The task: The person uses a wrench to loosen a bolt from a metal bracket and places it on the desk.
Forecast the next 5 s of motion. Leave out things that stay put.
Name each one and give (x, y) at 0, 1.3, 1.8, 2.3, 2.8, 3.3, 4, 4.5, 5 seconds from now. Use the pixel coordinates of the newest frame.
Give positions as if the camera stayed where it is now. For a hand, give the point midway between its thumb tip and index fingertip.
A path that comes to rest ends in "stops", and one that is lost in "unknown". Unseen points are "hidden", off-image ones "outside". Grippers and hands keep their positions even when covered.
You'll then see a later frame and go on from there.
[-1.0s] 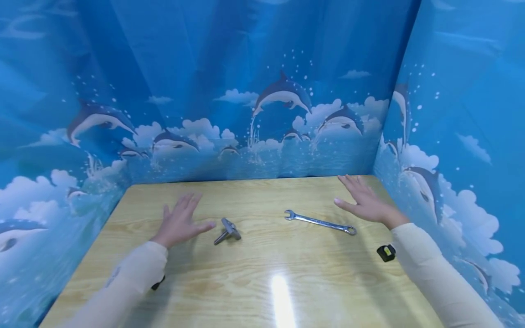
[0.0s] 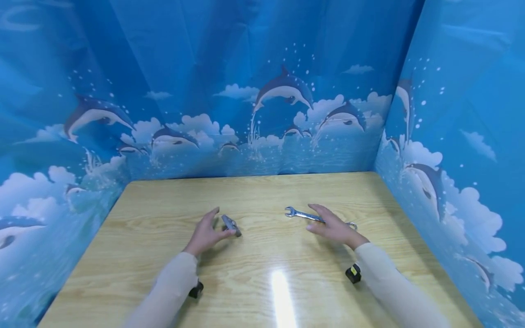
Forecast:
gray metal bracket with bolt: (231, 226) (231, 225) (231, 223) (228, 221) (230, 220) (236, 217) (245, 220) stops
silver combination wrench: (320, 219) (320, 219) (320, 221) (320, 223) (316, 227) (304, 230) (295, 231) (291, 234) (286, 238)
left hand: (225, 219) (233, 222) (231, 220) (227, 219) (229, 218) (234, 216) (242, 219) (247, 221) (247, 221)
right hand: (309, 215) (309, 217) (309, 219) (309, 222) (303, 225) (293, 230) (285, 231) (282, 234) (277, 237)

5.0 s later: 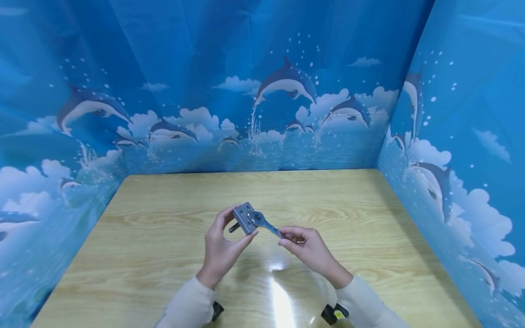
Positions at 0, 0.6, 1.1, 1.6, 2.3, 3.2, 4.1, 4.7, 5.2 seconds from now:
gray metal bracket with bolt: (245, 219) (245, 221) (244, 222) (243, 221) (248, 225) (257, 246) (250, 227) stops
silver combination wrench: (286, 239) (284, 242) (281, 244) (279, 242) (276, 246) (287, 245) (294, 235) (282, 241) (281, 244)
left hand: (246, 220) (245, 221) (244, 224) (244, 223) (248, 227) (254, 239) (247, 229) stops
right hand: (277, 237) (275, 241) (272, 243) (271, 241) (269, 245) (280, 248) (286, 236) (275, 241) (273, 244)

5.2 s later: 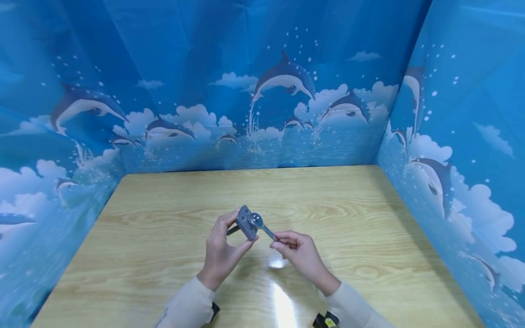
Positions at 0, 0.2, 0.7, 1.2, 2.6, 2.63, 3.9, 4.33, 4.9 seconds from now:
gray metal bracket with bolt: (247, 223) (246, 223) (250, 228) (252, 230) (252, 235) (252, 234) (254, 239) (256, 248) (260, 261)
silver combination wrench: (280, 242) (280, 242) (280, 243) (280, 244) (294, 230) (295, 230) (286, 246) stops
left hand: (246, 226) (246, 226) (248, 229) (249, 231) (247, 232) (247, 232) (250, 234) (253, 240) (258, 248)
right hand: (272, 243) (271, 243) (273, 244) (275, 246) (285, 232) (285, 232) (277, 248) stops

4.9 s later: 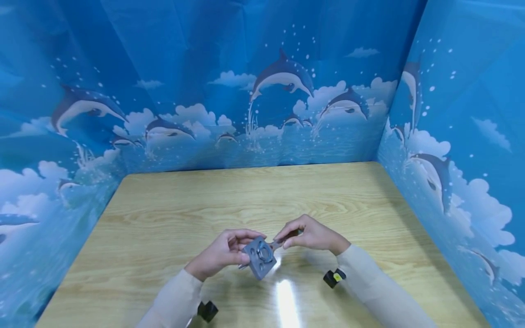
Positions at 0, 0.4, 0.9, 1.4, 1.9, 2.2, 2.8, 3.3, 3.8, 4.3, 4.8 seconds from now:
gray metal bracket with bolt: (260, 258) (256, 240) (254, 224) (255, 228) (256, 230) (256, 234) (262, 246) (264, 253) (256, 237) (251, 223) (251, 224)
silver combination wrench: (284, 241) (294, 229) (295, 232) (288, 238) (288, 240) (287, 241) (288, 234) (289, 234) (300, 224) (293, 231) (286, 237)
left hand: (257, 245) (253, 234) (248, 223) (250, 226) (252, 226) (252, 230) (259, 239) (260, 243) (251, 232) (247, 223) (247, 223)
right hand: (279, 244) (286, 233) (286, 233) (280, 240) (280, 242) (280, 243) (281, 238) (282, 237) (291, 227) (284, 231) (277, 237)

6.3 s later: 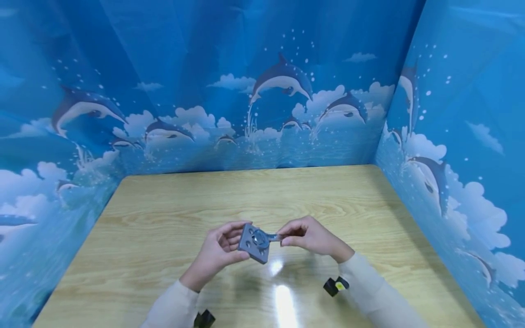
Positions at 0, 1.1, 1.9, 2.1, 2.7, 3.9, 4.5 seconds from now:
gray metal bracket with bolt: (254, 243) (251, 241) (243, 226) (244, 223) (245, 224) (242, 223) (245, 226)
silver combination wrench: (286, 238) (304, 231) (302, 227) (298, 227) (284, 237) (276, 246) (279, 245)
left hand: (249, 238) (246, 234) (238, 221) (237, 220) (240, 222) (240, 225) (241, 226)
right hand: (278, 240) (294, 235) (296, 229) (293, 231) (280, 241) (271, 249) (275, 249)

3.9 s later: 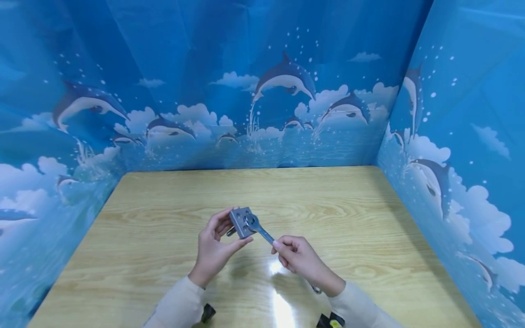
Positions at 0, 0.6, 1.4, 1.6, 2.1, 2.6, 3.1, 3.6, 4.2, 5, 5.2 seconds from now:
gray metal bracket with bolt: (243, 222) (246, 226) (258, 247) (259, 247) (249, 229) (249, 220) (249, 221) (248, 223) (247, 224) (252, 232) (254, 238)
silver combination wrench: (277, 246) (279, 245) (289, 237) (290, 237) (302, 231) (290, 234) (283, 240) (281, 243) (276, 247) (283, 241) (284, 241)
left hand: (241, 224) (242, 226) (254, 238) (255, 238) (244, 225) (244, 221) (245, 222) (245, 224) (245, 225) (246, 230) (249, 234)
right hand: (272, 249) (275, 249) (286, 242) (287, 240) (295, 234) (285, 238) (278, 245) (276, 248) (272, 251) (280, 248) (281, 246)

